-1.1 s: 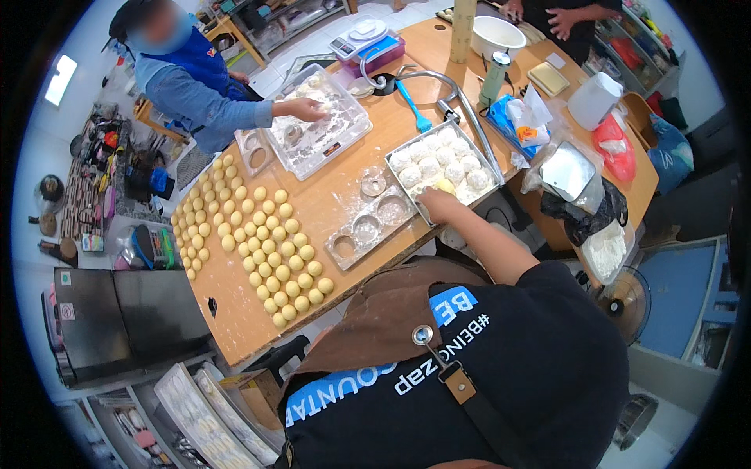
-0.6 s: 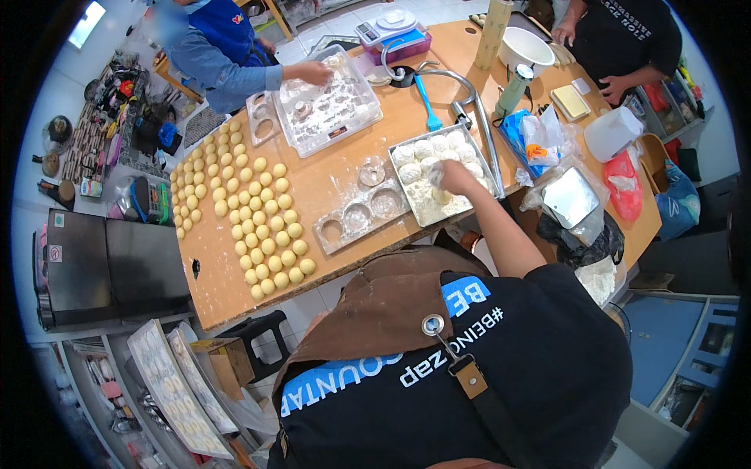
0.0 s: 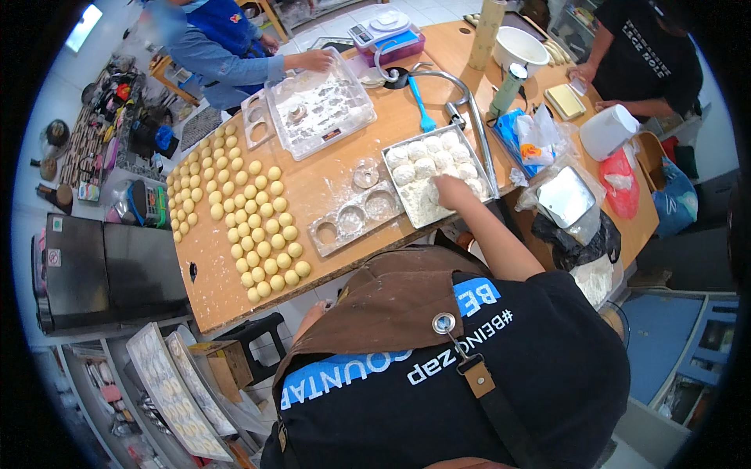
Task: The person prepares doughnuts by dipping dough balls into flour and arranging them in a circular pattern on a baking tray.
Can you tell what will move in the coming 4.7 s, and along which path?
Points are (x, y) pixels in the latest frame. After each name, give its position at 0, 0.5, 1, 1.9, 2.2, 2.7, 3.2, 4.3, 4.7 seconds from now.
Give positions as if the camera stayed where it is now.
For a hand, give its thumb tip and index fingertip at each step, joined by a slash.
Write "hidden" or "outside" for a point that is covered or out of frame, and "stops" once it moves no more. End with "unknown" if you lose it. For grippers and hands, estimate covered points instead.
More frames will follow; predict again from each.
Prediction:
round dough ball: (434, 191) (445, 196) (457, 192) (452, 181) hidden hidden hidden hidden hidden
right hand: (442, 194)/(435, 182) (457, 202)/(447, 191) (468, 197)/(461, 185) (455, 181)/(456, 176) (397, 178)/(400, 172) (259, 216)/(256, 208) (228, 215)/(219, 211) (230, 211)/(222, 209) (225, 212)/(212, 204)

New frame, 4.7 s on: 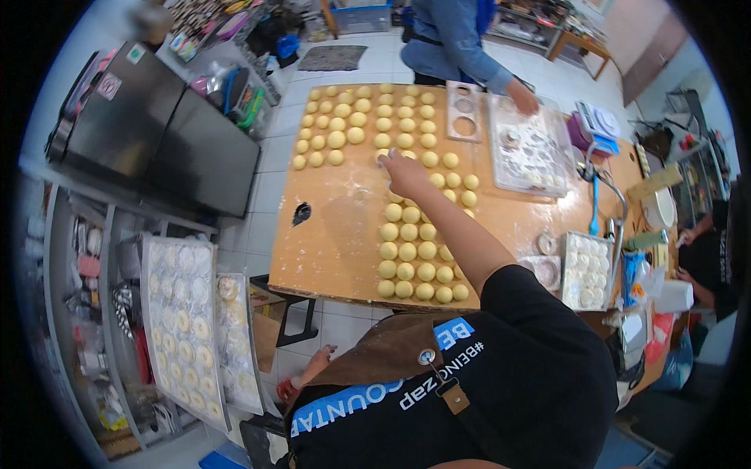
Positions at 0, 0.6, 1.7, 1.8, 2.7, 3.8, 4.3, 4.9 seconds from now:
round dough ball: (386, 170) (523, 209) (570, 282) (568, 282) (568, 285) (566, 281) (570, 282) hidden
left hand: (341, 359)/(333, 347) (361, 327)/(357, 315) (433, 335)/(426, 327) (436, 334)/(429, 326) (480, 339)/(466, 333) (457, 344)/(446, 333) (449, 343)/(437, 331) (363, 346)/(354, 332)
right hand: (395, 182)/(385, 164) (523, 221)/(527, 194) (555, 297)/(554, 294) (552, 298)/(550, 293) (576, 277)/(574, 269) (573, 286)/(572, 272) (573, 290)/(575, 274) (433, 292)/(426, 277)

